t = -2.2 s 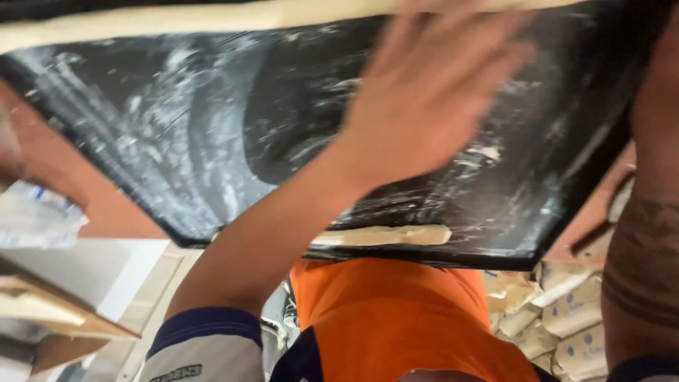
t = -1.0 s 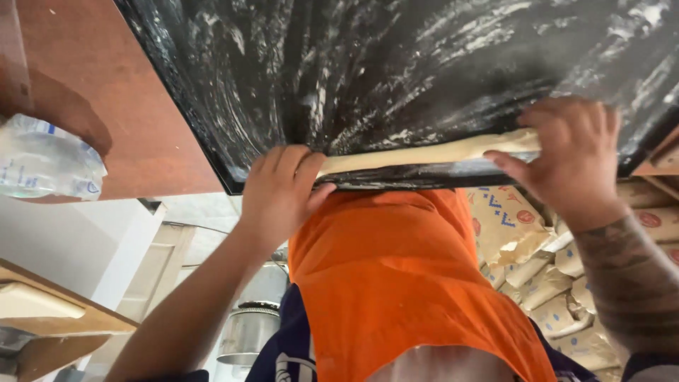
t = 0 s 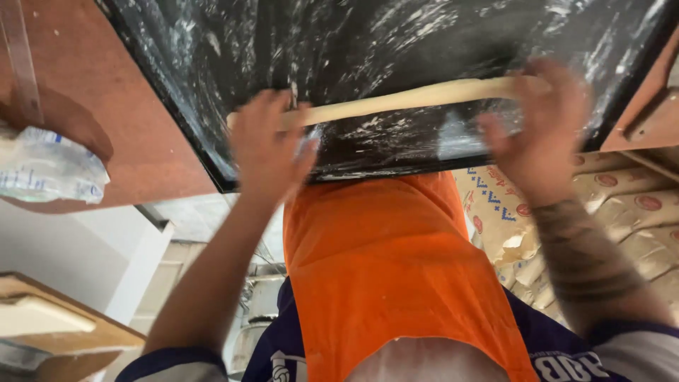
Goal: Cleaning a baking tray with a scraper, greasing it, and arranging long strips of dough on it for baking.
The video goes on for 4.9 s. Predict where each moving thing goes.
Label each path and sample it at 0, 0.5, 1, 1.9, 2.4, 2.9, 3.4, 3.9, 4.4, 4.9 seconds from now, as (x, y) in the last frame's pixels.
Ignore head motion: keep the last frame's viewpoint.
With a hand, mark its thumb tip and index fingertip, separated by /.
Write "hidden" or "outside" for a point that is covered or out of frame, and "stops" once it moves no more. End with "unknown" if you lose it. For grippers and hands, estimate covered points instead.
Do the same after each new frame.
long dough strip: (387, 102) (398, 69) (409, 98) (418, 116) (414, 85) (414, 85) (414, 85) (414, 85) (443, 103) (361, 105)
black baking tray: (387, 37) (387, 37) (387, 37) (387, 37) (387, 37) (387, 37) (427, 18) (405, 23) (395, 36) (395, 36)
left hand: (312, 131)/(301, 101) (432, 59)/outside (398, 139)/(393, 95) (383, 142)/(374, 100) (290, 159)/(249, 152) (257, 165)/(220, 154) (218, 154)/(195, 134) (219, 144)/(175, 121) (302, 147)/(292, 118) (254, 124)/(245, 108)
right hand: (487, 109)/(509, 81) (417, 61)/(459, 15) (458, 84)/(492, 1) (503, 169)/(548, 117) outside outside (641, 117)/(609, 113) (601, 101)/(641, 103) (362, 141)/(352, 111) (369, 111)/(375, 95)

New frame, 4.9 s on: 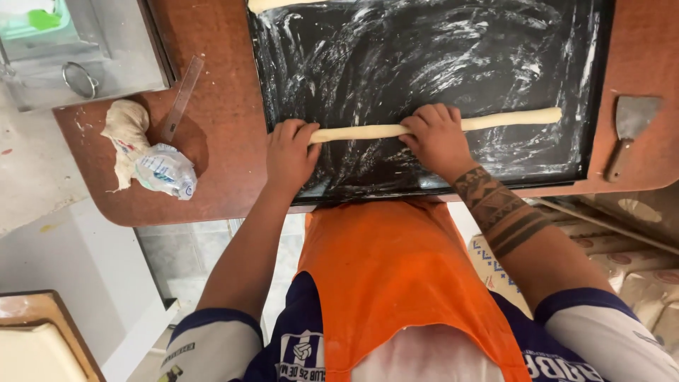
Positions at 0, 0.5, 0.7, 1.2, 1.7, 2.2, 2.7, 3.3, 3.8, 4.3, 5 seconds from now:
long dough strip: (397, 131) (420, 125) (425, 121) (412, 130) (416, 140) (399, 128) (421, 109) (430, 119) (445, 106) (436, 122) (432, 138)
left hand: (318, 142)/(317, 127) (356, 135)/(339, 92) (348, 121)/(327, 76) (357, 178)/(350, 141) (341, 183)/(338, 143) (328, 150)/(317, 111) (324, 153)/(319, 118) (321, 154)/(318, 120) (322, 152)/(318, 121) (321, 154)/(316, 123) (385, 140)/(384, 114)
right hand: (402, 138)/(407, 123) (343, 151)/(352, 107) (349, 128)/(361, 79) (348, 195)/(346, 146) (370, 197)/(374, 149) (392, 138)/(412, 98) (464, 69)/(495, 26) (511, 107)/(541, 68) (567, 62)/(609, 17) (563, 48)/(616, 17) (466, 160)/(496, 130)

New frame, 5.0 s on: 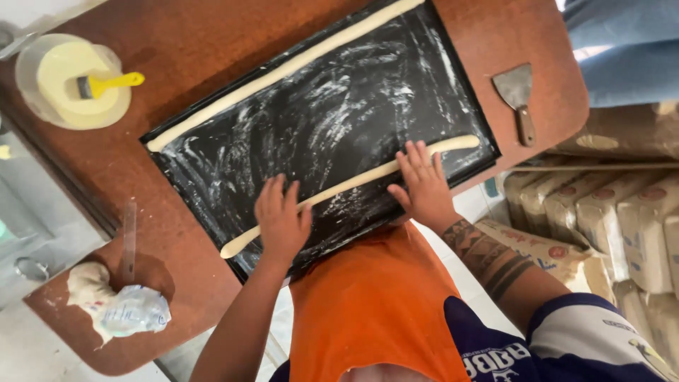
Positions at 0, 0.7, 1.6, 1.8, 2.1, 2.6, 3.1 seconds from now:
long dough strip: (348, 184) (349, 181) (370, 165) (379, 168) (356, 174) (364, 165) (355, 180)
left hand: (308, 203)/(297, 183) (403, 186)/(390, 146) (365, 175)/(342, 151) (381, 180)/(357, 157) (404, 146)/(384, 122) (355, 176)/(335, 151) (283, 245)/(258, 231)
right hand: (387, 187)/(397, 153) (399, 191)/(395, 148) (445, 150)/(440, 110) (462, 174)/(454, 134) (431, 105)/(427, 63) (426, 111)/(424, 70) (437, 164)/(445, 131)

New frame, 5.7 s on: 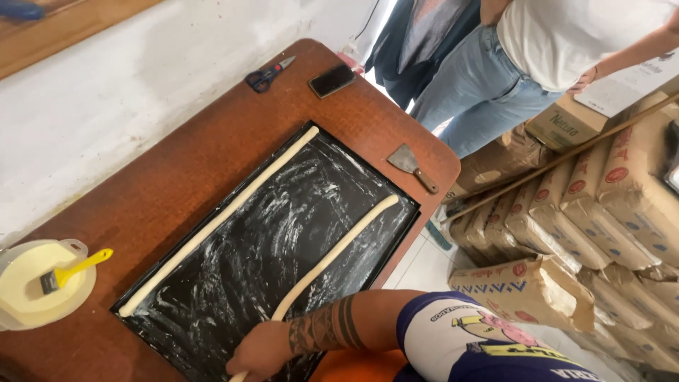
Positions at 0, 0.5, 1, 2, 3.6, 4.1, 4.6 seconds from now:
long dough strip: (313, 274) (311, 279) (279, 304) (266, 316) hidden hidden (199, 254)
right hand: outside/(235, 378) (241, 377)/(240, 369) outside/(229, 367) (288, 313)/(288, 300) unknown

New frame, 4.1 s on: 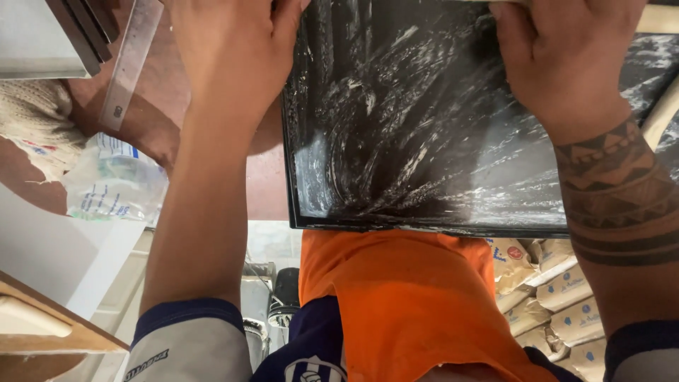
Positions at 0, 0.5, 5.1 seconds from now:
long dough strip: hidden outside (673, 17)

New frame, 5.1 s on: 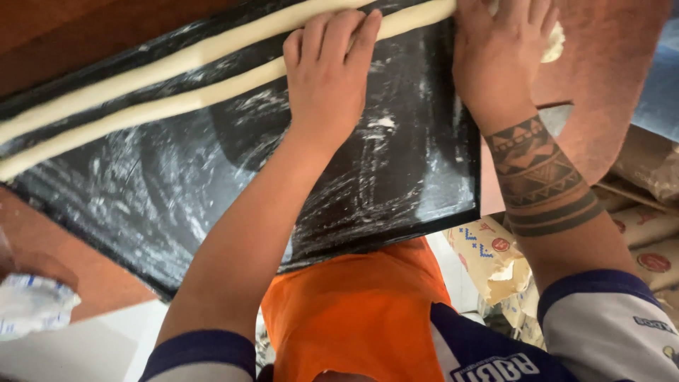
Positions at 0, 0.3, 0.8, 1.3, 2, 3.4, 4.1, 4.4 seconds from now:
long dough strip: (249, 81) (235, 80) (190, 96) (168, 104) (122, 116) (112, 123) (137, 116) (163, 108)
left hand: (356, 24)/(372, 15) (237, 86)/(217, 67) (130, 115)/(117, 100) (129, 120)/(94, 112) (23, 145)/(37, 135) (47, 156)/(11, 114) (141, 136)/(81, 100) (103, 145)/(47, 105)
right hand: (469, 17)/outside (394, 41)/(393, 32) (230, 77)/(208, 65) (210, 85)/(192, 73) (158, 100)/(148, 88) (91, 148)/(124, 87) (120, 163)/(130, 93) (182, 181)/(184, 116)

